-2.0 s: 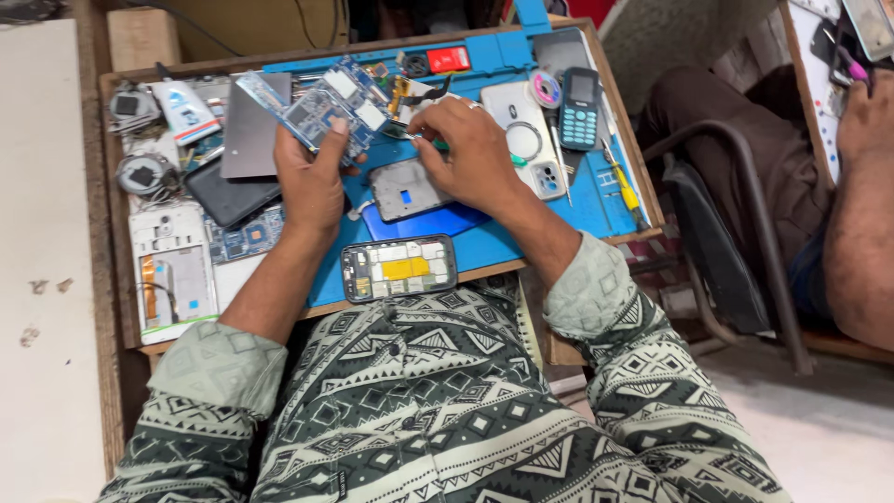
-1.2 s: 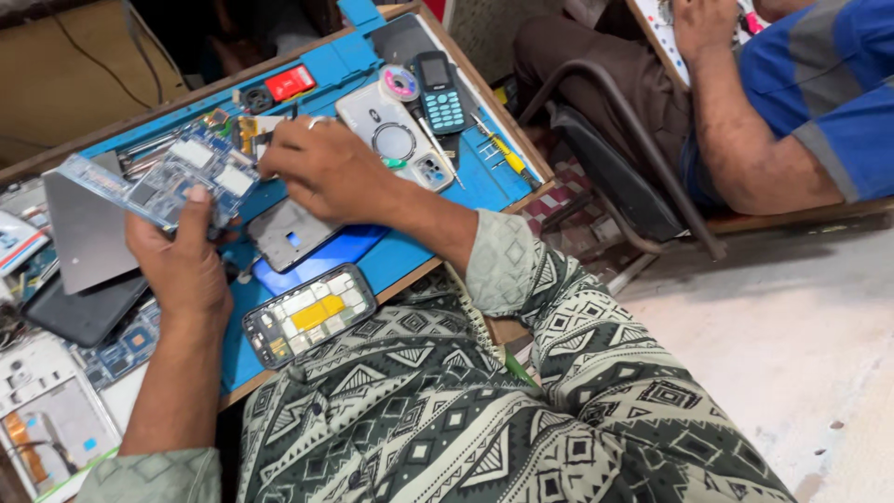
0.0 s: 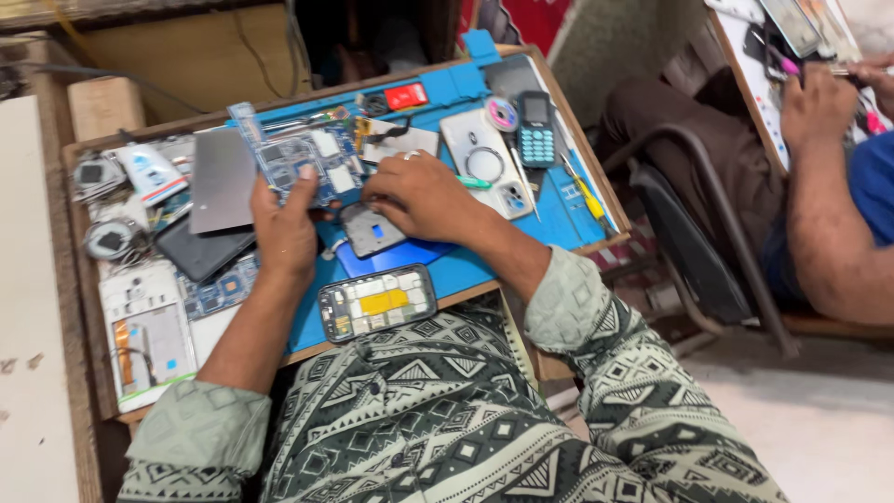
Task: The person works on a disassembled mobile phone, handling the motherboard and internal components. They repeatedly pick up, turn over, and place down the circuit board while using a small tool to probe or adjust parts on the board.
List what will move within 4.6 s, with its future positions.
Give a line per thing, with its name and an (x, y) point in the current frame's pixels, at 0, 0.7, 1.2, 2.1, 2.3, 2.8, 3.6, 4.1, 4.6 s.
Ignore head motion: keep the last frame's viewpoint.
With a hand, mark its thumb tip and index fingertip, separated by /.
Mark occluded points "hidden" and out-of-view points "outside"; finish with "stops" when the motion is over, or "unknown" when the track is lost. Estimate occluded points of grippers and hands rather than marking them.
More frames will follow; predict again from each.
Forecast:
blue phone motherboard: (303, 161) (315, 174) (321, 172) (328, 174) (327, 176) (332, 173) (337, 176) (336, 174) (334, 166)
small green-handled screwdriver: (461, 180) (385, 206) (399, 209) (400, 209) (402, 210) (407, 208) (407, 208) (407, 206) hidden
left hand: (310, 169)/(307, 161) (331, 185)/(326, 177) (341, 186)/(330, 176) (338, 181)/(344, 175) (337, 185)/(342, 176) (344, 189)/(345, 182) (346, 189)/(349, 184) (346, 187)/(347, 181) (344, 187)/(342, 176)

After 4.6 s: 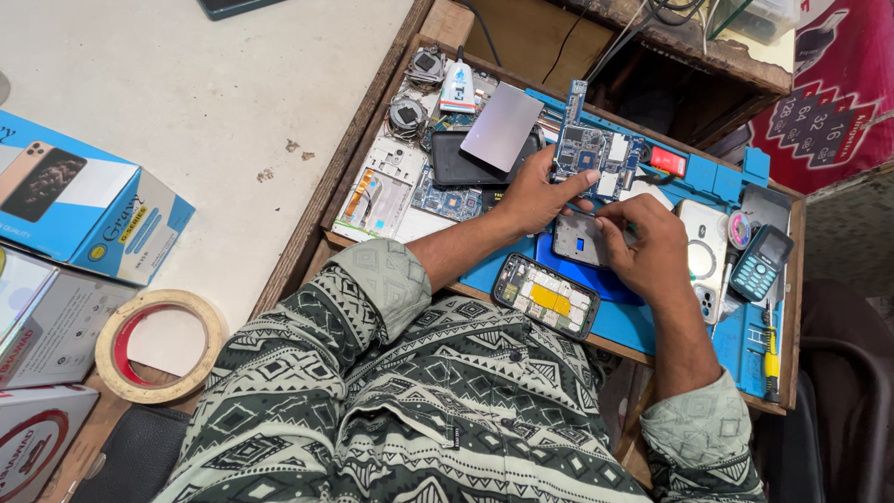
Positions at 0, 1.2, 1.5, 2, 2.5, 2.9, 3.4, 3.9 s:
blue phone motherboard: (596, 155) (595, 169) (593, 188) (594, 200) (593, 200) (591, 197) stops
small green-handled screwdriver: hidden (645, 230) (656, 229) (653, 227) (696, 259) (692, 254) stops
left hand: (595, 175)/(591, 166) (594, 188)/(592, 179) (586, 208)/(589, 184) (587, 219)/(594, 198) stops
right hand: (602, 222)/(604, 214) (613, 212)/(618, 208) (637, 207)/(632, 198) (622, 204)/(625, 199) (620, 206)/(620, 197) (604, 218)/(607, 208) stops

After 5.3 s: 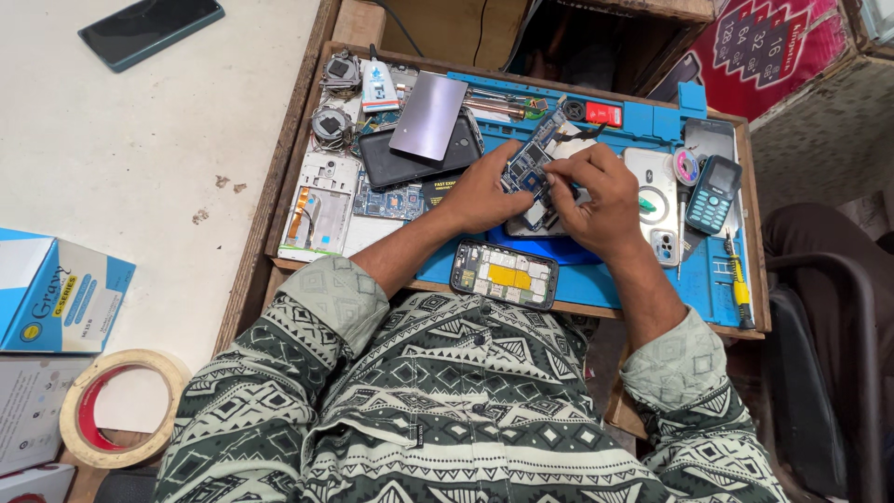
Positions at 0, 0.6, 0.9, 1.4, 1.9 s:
blue phone motherboard: (532, 165) (534, 174) (540, 174) (533, 162) (523, 182)
left hand: (527, 198)/(532, 163) (532, 199)/(538, 165) (532, 187)/(532, 152) (516, 150)/(522, 118) (530, 160)/(533, 135)

